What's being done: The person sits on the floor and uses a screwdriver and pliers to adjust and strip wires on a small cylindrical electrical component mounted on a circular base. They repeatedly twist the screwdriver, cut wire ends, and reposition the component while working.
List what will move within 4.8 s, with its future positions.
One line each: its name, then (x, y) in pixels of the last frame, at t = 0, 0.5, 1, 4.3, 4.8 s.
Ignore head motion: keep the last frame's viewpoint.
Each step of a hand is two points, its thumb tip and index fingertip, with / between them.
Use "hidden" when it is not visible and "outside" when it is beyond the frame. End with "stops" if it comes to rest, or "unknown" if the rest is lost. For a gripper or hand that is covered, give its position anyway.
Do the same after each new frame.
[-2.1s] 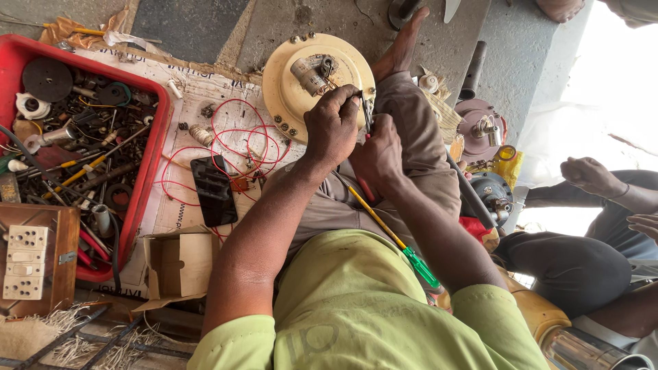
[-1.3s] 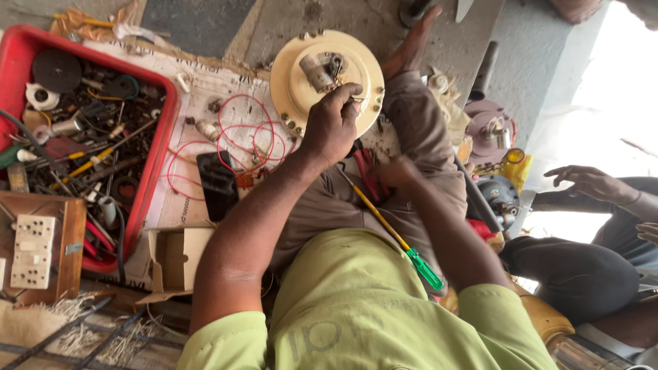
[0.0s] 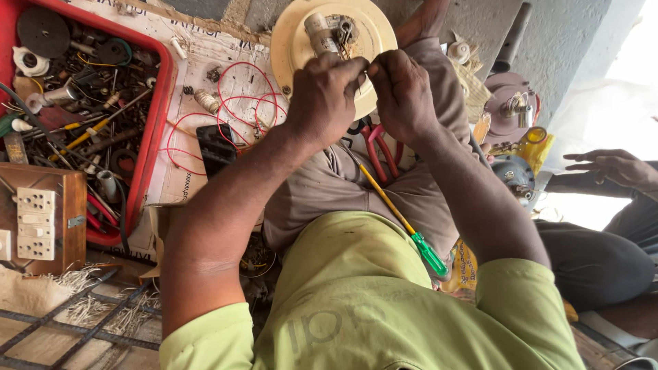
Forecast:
cream round fan motor housing: (333, 56) (353, 88) (346, 74) hidden hidden
right hand: (373, 64)/(378, 67) (370, 58)/(372, 78) (399, 133)/(409, 129) unknown

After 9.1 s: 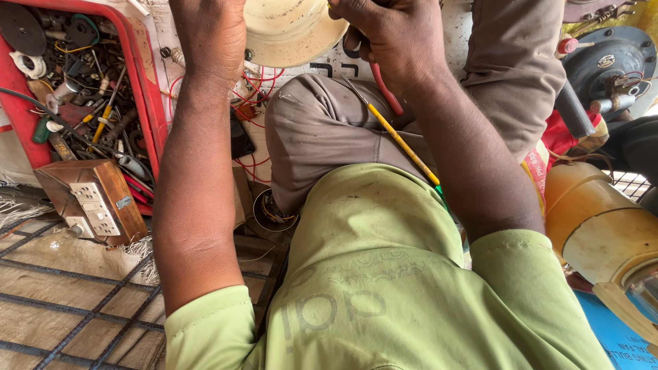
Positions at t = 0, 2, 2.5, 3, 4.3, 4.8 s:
cream round fan motor housing: hidden hidden (282, 22) (283, 23) outside outside
small yellow-handled screwdriver: hidden (363, 32) outside (344, 23) (345, 19) (370, 10)
right hand: (341, 5)/(338, 11) (334, 2)/(336, 17) (322, 5)/(324, 7) outside/(319, 9) outside/(332, 10) (338, 33)/(345, 11)

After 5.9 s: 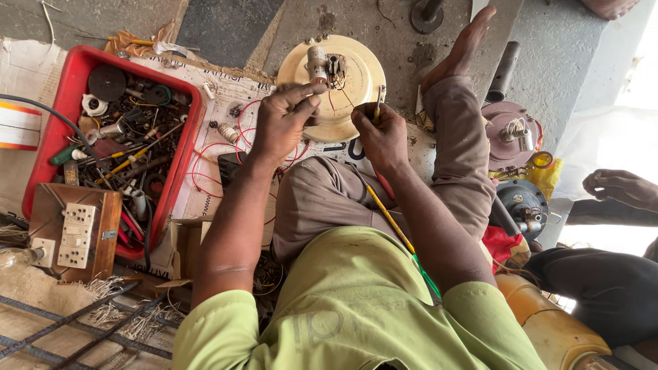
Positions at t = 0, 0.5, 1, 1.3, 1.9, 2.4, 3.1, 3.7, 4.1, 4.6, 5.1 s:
small yellow-handled screwdriver: (377, 110) (379, 107) (374, 82) (374, 92) (358, 100) (354, 103) (363, 115) (362, 96) (378, 103) (379, 115) (373, 123)
left hand: (321, 102)/(326, 89) (345, 106)/(342, 106) (341, 104)/(336, 95) (332, 102)/(327, 95) (317, 91)/(311, 93) (318, 94)/(312, 94) (315, 89)/(308, 86) (310, 94)/(306, 87) (333, 101)/(334, 89) (347, 108)/(347, 102) (350, 111)/(352, 103)
right hand: (353, 113)/(354, 116) (355, 110)/(355, 110) (352, 90)/(353, 82) (370, 105)/(372, 87) (357, 110)/(360, 95) (365, 100)/(359, 99) (359, 121)/(356, 109) (339, 105)/(345, 101) (352, 104)/(353, 102) (357, 114)/(360, 112) (364, 119)/(360, 110)

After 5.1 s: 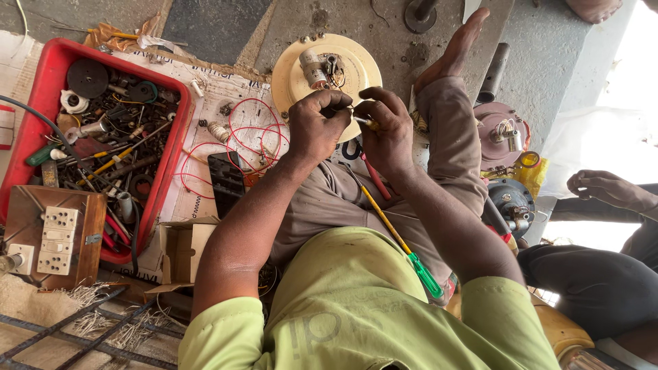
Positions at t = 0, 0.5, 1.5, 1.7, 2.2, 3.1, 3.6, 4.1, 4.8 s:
small yellow-handled screwdriver: (371, 123) (366, 112) (381, 99) (390, 105) (383, 107) (390, 113) (380, 96) (376, 93) hidden
left hand: (347, 111)/(349, 102) (348, 109)/(348, 105) (345, 105)/(329, 99) (344, 104)/(329, 100) (346, 105)/(330, 101) (350, 103)/(336, 104) (344, 106)/(352, 95) (344, 100)/(346, 93) (352, 103)/(354, 99)
right hand: (362, 119)/(358, 110) (356, 106)/(373, 99) (351, 108)/(349, 105) (363, 108)/(361, 102) (352, 109)/(349, 108) (358, 120)/(364, 109) (363, 99)/(363, 103) (366, 93)/(365, 108) (371, 151)/(390, 147)

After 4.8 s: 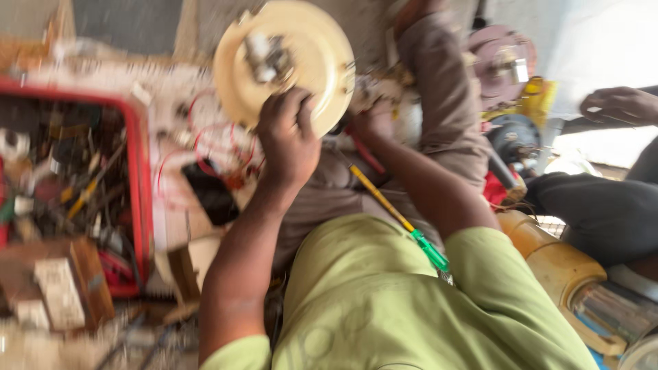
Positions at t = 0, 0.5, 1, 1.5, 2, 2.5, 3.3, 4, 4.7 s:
small pink-handled wire cutters: (358, 129) (448, 142) (465, 168) (442, 163) (336, 100) (332, 94) (337, 94) (351, 92) (339, 101)
left hand: (305, 101)/(307, 96) (316, 89)/(317, 80) (320, 86)/(320, 81) (308, 81)/(310, 75) (302, 78)/(304, 74) (308, 80)/(309, 75) (312, 78)/(314, 74) stops
right hand: (347, 122)/(367, 111) (460, 163)/(454, 139) (460, 191)/(470, 165) (418, 186)/(432, 150) (326, 133)/(350, 83) (328, 121)/(345, 103) (322, 140)/(342, 104) (327, 138)/(340, 104) (320, 142)/(342, 126)

